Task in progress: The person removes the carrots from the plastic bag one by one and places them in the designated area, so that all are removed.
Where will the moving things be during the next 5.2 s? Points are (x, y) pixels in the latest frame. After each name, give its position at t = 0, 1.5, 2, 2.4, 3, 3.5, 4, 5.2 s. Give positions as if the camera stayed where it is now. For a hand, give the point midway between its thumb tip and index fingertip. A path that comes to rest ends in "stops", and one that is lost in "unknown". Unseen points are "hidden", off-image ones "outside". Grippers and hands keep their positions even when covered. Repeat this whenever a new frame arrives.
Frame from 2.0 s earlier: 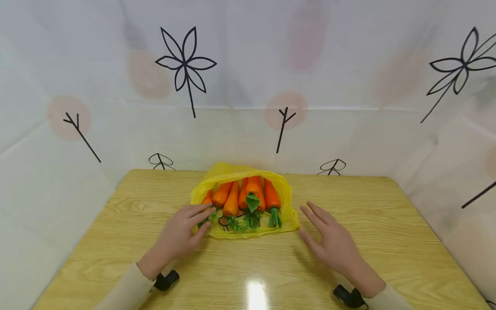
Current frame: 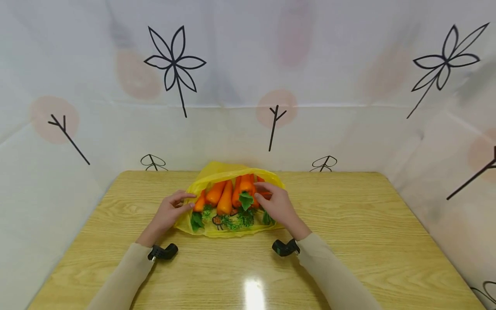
orange carrot with broad green leaves: (247, 184) (246, 188) (245, 189) (243, 190) (246, 191) (252, 195) (269, 200) (307, 196)
right hand: (260, 190) (247, 193) (246, 193) (246, 196) (251, 199) (261, 205) (281, 212) (318, 205)

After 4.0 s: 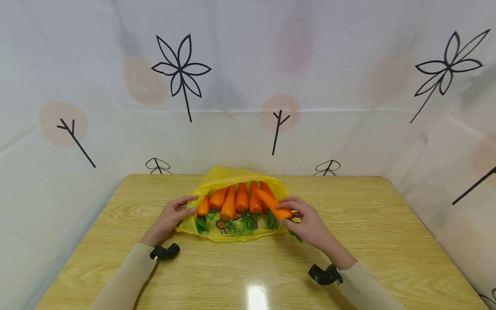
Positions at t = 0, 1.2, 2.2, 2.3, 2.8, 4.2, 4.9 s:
orange carrot with broad green leaves: (272, 203) (310, 200) (304, 200) (301, 200) (297, 198) stops
right hand: (284, 215) (322, 208) (315, 207) (312, 207) (308, 203) (309, 197) (281, 200)

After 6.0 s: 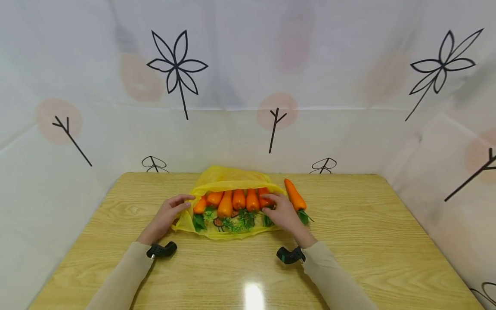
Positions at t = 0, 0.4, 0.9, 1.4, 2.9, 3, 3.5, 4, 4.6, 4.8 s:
large orange carrot with green stalks: (265, 198) (265, 198) (265, 199) (263, 196) (286, 198) (289, 199) (311, 199) (316, 200) (311, 200) (310, 199)
right hand: (268, 203) (267, 203) (267, 203) (266, 203) (301, 215) (305, 214) (326, 214) (329, 211) (323, 208) (323, 207)

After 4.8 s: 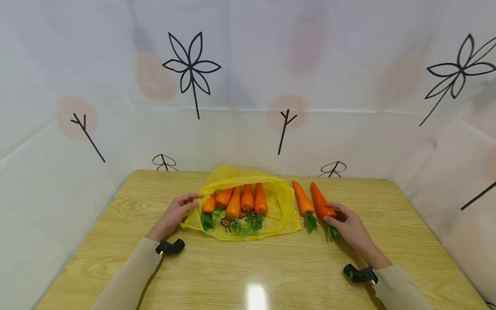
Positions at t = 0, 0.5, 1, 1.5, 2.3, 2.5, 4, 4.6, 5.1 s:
right hand: (332, 211) (333, 209) (332, 208) (335, 205) (316, 201) (306, 200) (268, 206) (265, 209) (265, 211)

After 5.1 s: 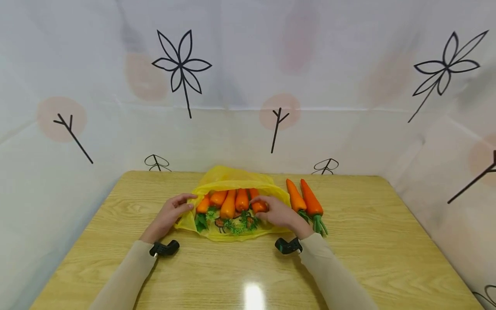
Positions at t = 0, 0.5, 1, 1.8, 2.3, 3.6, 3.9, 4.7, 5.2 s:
orange carrot with feathery leaves: (258, 201) (258, 200) (255, 198) (264, 198) (277, 200) (325, 196) (327, 197) (323, 202) (322, 203)
right hand: (259, 209) (260, 208) (260, 206) (273, 209) (287, 214) (335, 206) stops

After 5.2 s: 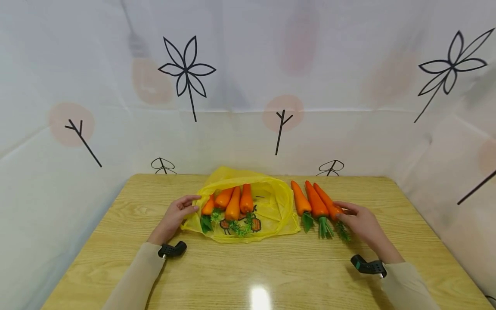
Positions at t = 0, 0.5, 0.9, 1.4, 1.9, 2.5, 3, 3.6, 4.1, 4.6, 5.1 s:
right hand: (341, 209) (342, 208) (337, 205) (317, 204) (291, 203) (269, 206) (256, 206) (250, 206) (251, 209) (255, 205) (258, 203)

